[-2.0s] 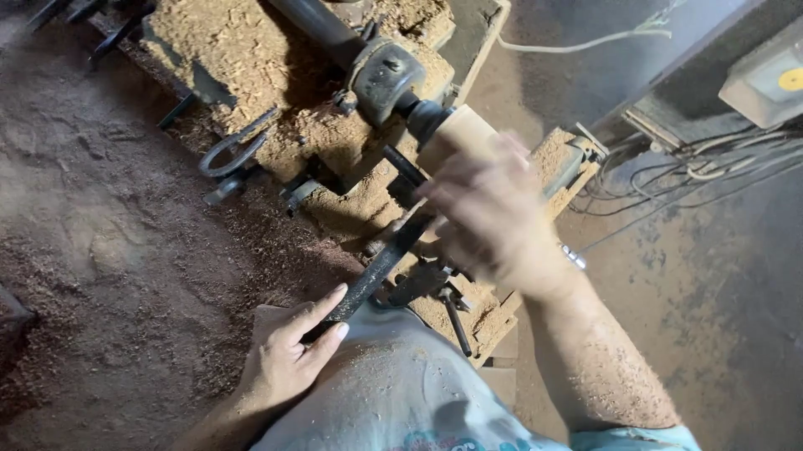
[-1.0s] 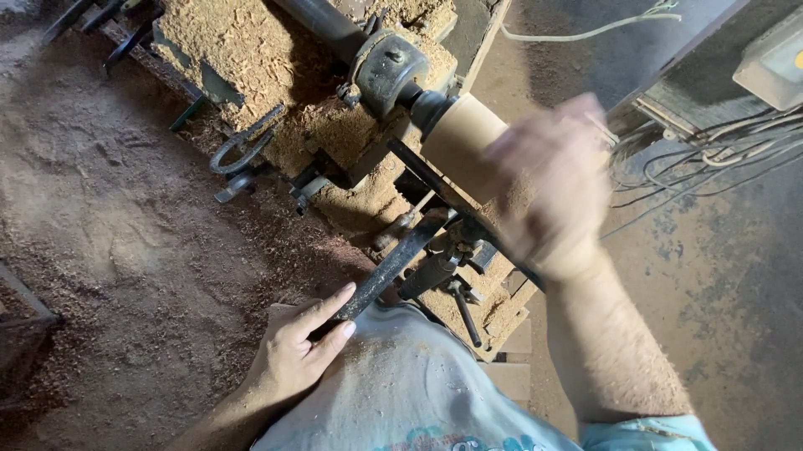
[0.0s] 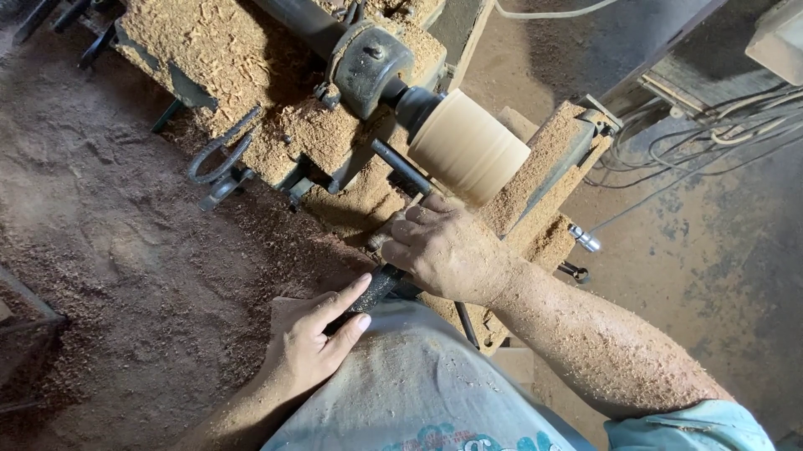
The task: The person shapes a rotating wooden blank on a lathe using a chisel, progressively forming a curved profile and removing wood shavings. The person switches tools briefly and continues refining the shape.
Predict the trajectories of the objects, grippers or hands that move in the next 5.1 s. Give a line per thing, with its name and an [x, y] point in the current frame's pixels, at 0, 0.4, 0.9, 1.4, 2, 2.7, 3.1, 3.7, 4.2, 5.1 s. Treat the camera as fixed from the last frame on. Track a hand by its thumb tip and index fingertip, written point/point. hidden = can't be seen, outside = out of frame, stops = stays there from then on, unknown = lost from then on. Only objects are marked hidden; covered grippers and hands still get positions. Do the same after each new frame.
black-handled turning chisel: [383, 281] [384, 283] [385, 284] [385, 286] [387, 286] [387, 285] [388, 282] [390, 269] [398, 264] [388, 274]
right hand: [393, 253]/[388, 249] [399, 249]/[405, 257] [399, 253]/[401, 255] [405, 254]/[408, 259] [404, 257]/[406, 258] [400, 255]/[409, 259] [398, 247]/[407, 258] [404, 275]/[400, 226] [540, 143]/[548, 100] [390, 271]/[375, 240]

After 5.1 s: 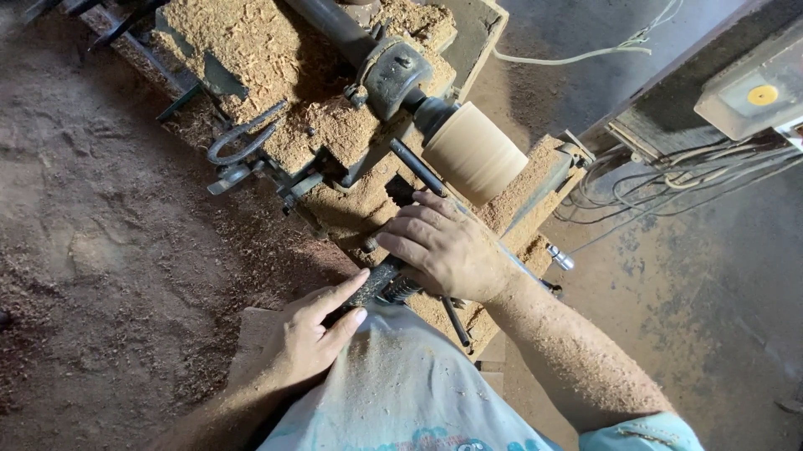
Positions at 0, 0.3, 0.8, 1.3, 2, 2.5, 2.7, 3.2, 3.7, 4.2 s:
black-handled turning chisel: [384, 273] [392, 273] [395, 269] [389, 265] [396, 266] [400, 268] [398, 266] [393, 262] [395, 250] [396, 247]
left hand: [360, 313]/[364, 274] [369, 312]/[375, 271] [368, 311]/[376, 270] [365, 305]/[370, 268] [366, 307]/[373, 270] [368, 309]/[377, 272] [369, 310]/[376, 271] [368, 308]/[370, 269] [375, 295]/[375, 254] [367, 296]/[378, 253]
right hand: [388, 268]/[376, 238] [390, 251]/[406, 243] [403, 238]/[404, 242] [392, 228]/[400, 230] [398, 228]/[416, 246] [415, 238]/[417, 251] [416, 231]/[416, 243] [393, 221]/[402, 231] [382, 219]/[399, 222] [375, 223]/[400, 220]

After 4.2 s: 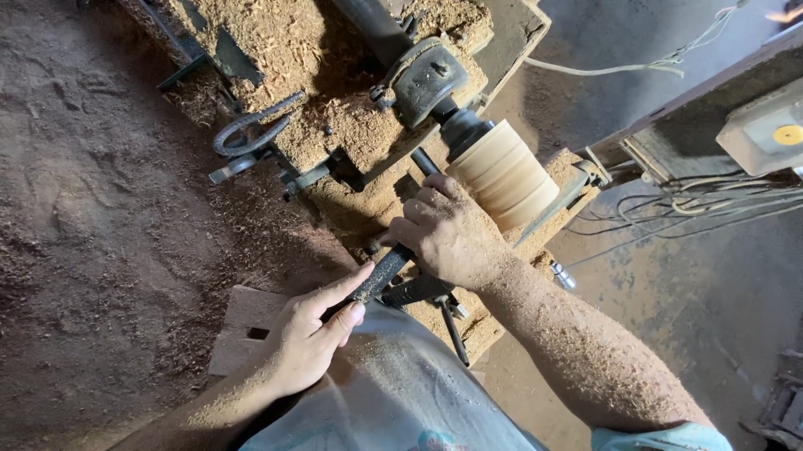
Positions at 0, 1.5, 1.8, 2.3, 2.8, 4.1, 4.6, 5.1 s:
right hand: [374, 237]/[401, 235] [374, 232]/[395, 224] [373, 235]/[397, 226] [371, 231]/[393, 221] [366, 226]/[386, 223] [368, 233]/[402, 235] [378, 232]/[409, 236] [390, 237]/[417, 236]

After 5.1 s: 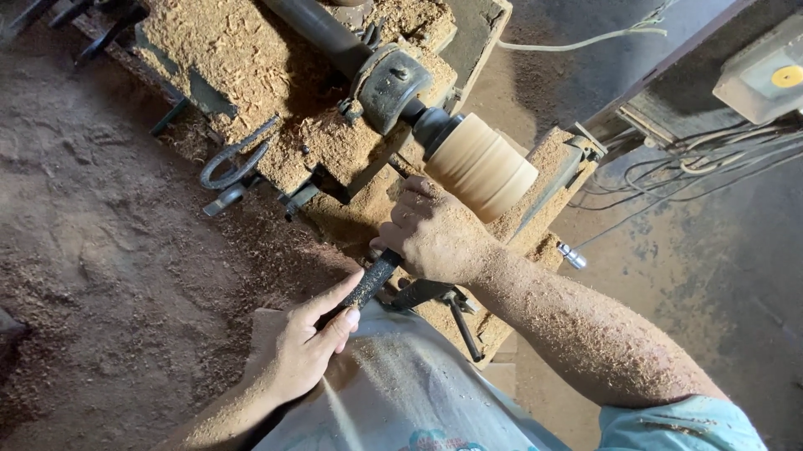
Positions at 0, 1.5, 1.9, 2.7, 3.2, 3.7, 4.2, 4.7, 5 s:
black-handled turning chisel: [383, 268] [388, 285] [402, 290] stops
left hand: [352, 315]/[359, 271] [355, 329]/[358, 297] [376, 336]/[378, 294] [378, 334]/[372, 293] [376, 330]/[372, 290] [374, 330]/[370, 294] [370, 329]/[371, 290] [371, 334]/[371, 295] [371, 334]/[372, 298]
right hand: [368, 240]/[396, 235] [387, 255]/[401, 259] [392, 260]/[402, 259] [407, 259]/[414, 262] [411, 257]/[409, 257] [405, 256]/[410, 259] [409, 259]/[409, 258] [407, 255]/[409, 261] [411, 260]/[404, 254]

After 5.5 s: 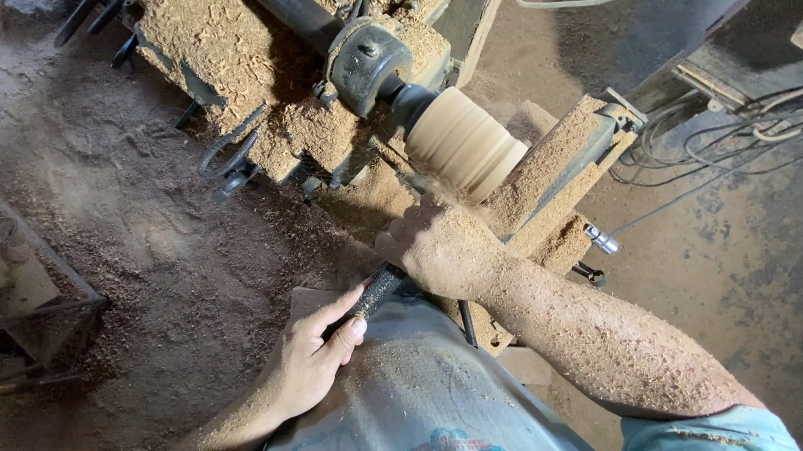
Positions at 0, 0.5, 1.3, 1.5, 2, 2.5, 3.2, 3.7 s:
right hand: [402, 249]/[392, 246] [404, 249]/[403, 249] [400, 240]/[396, 240] [406, 242]/[403, 241] [412, 247]/[409, 249] [409, 251]/[399, 245] [404, 240]/[402, 244] [411, 242]/[409, 249]

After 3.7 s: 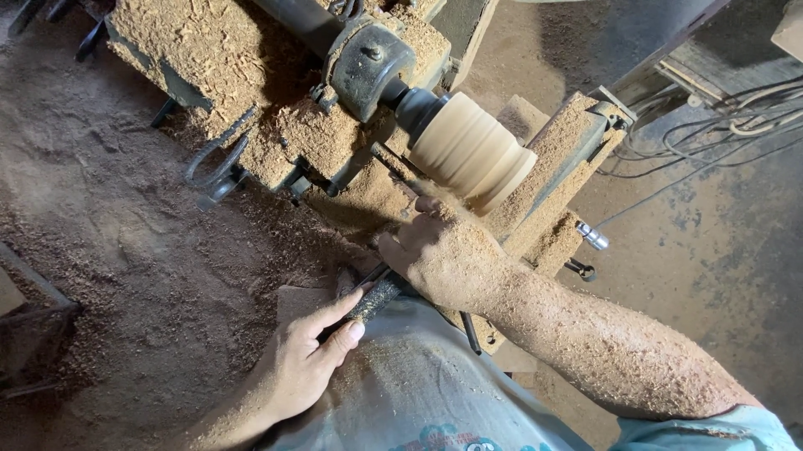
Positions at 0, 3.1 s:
right hand: [403, 242]/[401, 250] [430, 248]/[434, 255]

